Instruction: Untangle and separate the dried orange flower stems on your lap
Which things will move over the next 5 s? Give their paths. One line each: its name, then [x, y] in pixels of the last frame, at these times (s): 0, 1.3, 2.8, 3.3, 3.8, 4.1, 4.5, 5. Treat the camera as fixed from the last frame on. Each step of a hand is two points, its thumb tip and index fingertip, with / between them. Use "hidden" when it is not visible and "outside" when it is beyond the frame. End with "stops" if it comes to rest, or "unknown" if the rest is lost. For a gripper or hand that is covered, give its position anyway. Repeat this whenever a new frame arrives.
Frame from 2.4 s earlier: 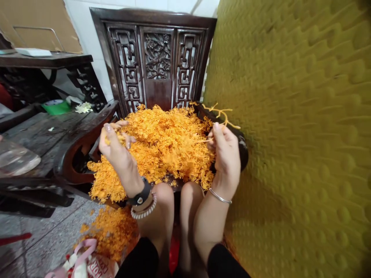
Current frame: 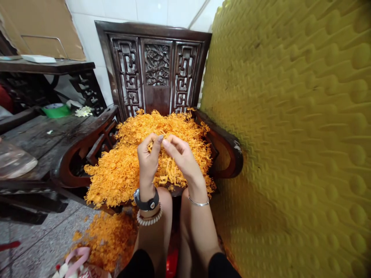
small orange flower sprig: [170, 161] [179, 166] [185, 149] [183, 158] [226, 130] [205, 132] [198, 135] [183, 152]
left hand: [159, 135]/[159, 148] [132, 135]/[141, 155] [160, 141]/[169, 142] [178, 146]/[171, 161] [148, 137]/[157, 152] [173, 137]/[181, 139] [204, 169]/[191, 153] [175, 142]/[177, 143]
right hand: [163, 144]/[169, 152] [179, 143]/[173, 149] [197, 139]/[196, 145] [187, 136]/[189, 146] [234, 132]/[226, 147] [218, 130]/[208, 141] [211, 130]/[202, 142] [193, 142]/[191, 147]

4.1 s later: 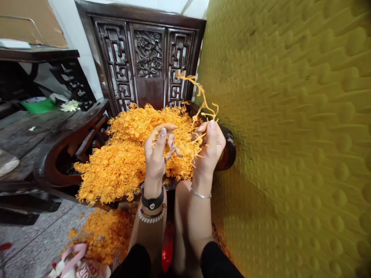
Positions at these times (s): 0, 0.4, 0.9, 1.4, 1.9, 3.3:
small orange flower sprig: [198, 124] [191, 127] [176, 146] [171, 148] [170, 165] [228, 151]
left hand: [165, 130]/[173, 132] [197, 162]/[184, 146] [167, 136]/[169, 137] [177, 146]/[179, 143] [157, 148]/[164, 159] [80, 143]/[90, 154]
right hand: [211, 121]/[201, 133] [204, 122]/[195, 134] [186, 135]/[184, 141] [177, 139]/[174, 139] [170, 147]/[184, 162] [255, 126]/[244, 144]

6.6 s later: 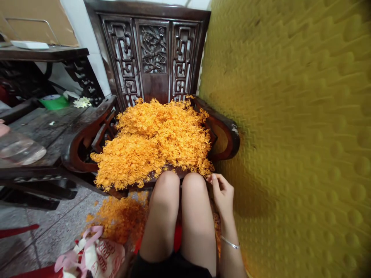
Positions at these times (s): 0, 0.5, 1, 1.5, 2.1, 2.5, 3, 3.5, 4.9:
long branching orange flower sprig: hidden hidden hidden hidden hidden [188, 120] [209, 117] [233, 118] hidden
right hand: [213, 177]/[209, 179] [119, 253]/[116, 235] [156, 194]/[152, 186] [189, 139]/[186, 133] [176, 120]/[172, 122] [187, 114]/[183, 116] [211, 114]/[204, 112] [246, 116]/[234, 115] unknown

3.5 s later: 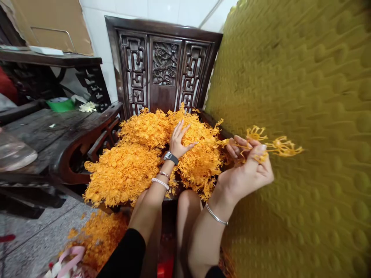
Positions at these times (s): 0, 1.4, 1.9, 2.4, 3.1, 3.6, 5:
long branching orange flower sprig: [249, 145] hidden hidden hidden [199, 160] [195, 161] [188, 156]
left hand: [197, 144]/[189, 125] [172, 146]/[175, 135] [169, 150]/[172, 142] [168, 144]/[168, 141] [195, 140]/[205, 132] [181, 131]/[195, 133] [178, 132]/[188, 134]

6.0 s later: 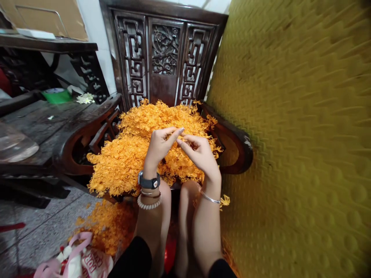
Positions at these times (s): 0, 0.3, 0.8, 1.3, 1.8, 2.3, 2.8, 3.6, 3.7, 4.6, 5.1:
long branching orange flower sprig: [191, 158] [195, 159] [199, 159] [196, 162] [197, 155] [194, 162] [190, 166] [194, 165] [195, 165] [197, 166] [192, 174]
left hand: [184, 133]/[185, 137] [157, 118]/[165, 128] [176, 122]/[177, 138] [165, 118]/[169, 135] [209, 141]/[199, 141] [196, 126]/[193, 138] [196, 130]/[192, 141] [187, 125]/[191, 129] [192, 129]/[196, 131] [198, 130]/[194, 140] [194, 129]/[187, 145]
right hand: [178, 142]/[181, 150] [189, 133]/[189, 150] [196, 125]/[192, 135] [232, 124]/[222, 139] [221, 124]/[213, 121] [199, 130]/[195, 137] [195, 129]/[194, 139] [240, 125]/[223, 133] [247, 127]/[224, 127] [206, 130]/[204, 144] [196, 134]/[196, 150]

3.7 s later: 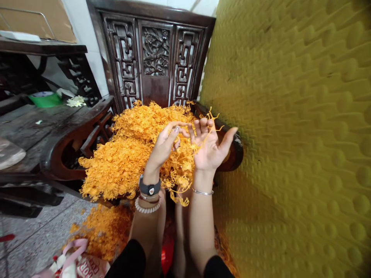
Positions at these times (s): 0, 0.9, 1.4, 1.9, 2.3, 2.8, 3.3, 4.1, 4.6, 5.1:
long branching orange flower sprig: [185, 164] [187, 164] [183, 172] [185, 174] [212, 180] [193, 162] [192, 161] [177, 180] [170, 177] [222, 164]
left hand: [181, 128]/[186, 130] [187, 129]/[184, 139] [183, 128]/[177, 144] [184, 125]/[181, 141] [170, 124]/[172, 141] [180, 126]/[186, 118] [187, 142]/[185, 148] [168, 129]/[167, 137] [161, 123]/[161, 134] [135, 122]/[140, 133]
right hand: [232, 124]/[211, 125] [195, 128]/[193, 142] [185, 133]/[186, 148] [197, 128]/[196, 147] [228, 124]/[220, 143] [228, 126]/[214, 133] [217, 125]/[201, 131] [170, 146]/[169, 151] [176, 138]/[175, 152] [215, 133]/[206, 149]

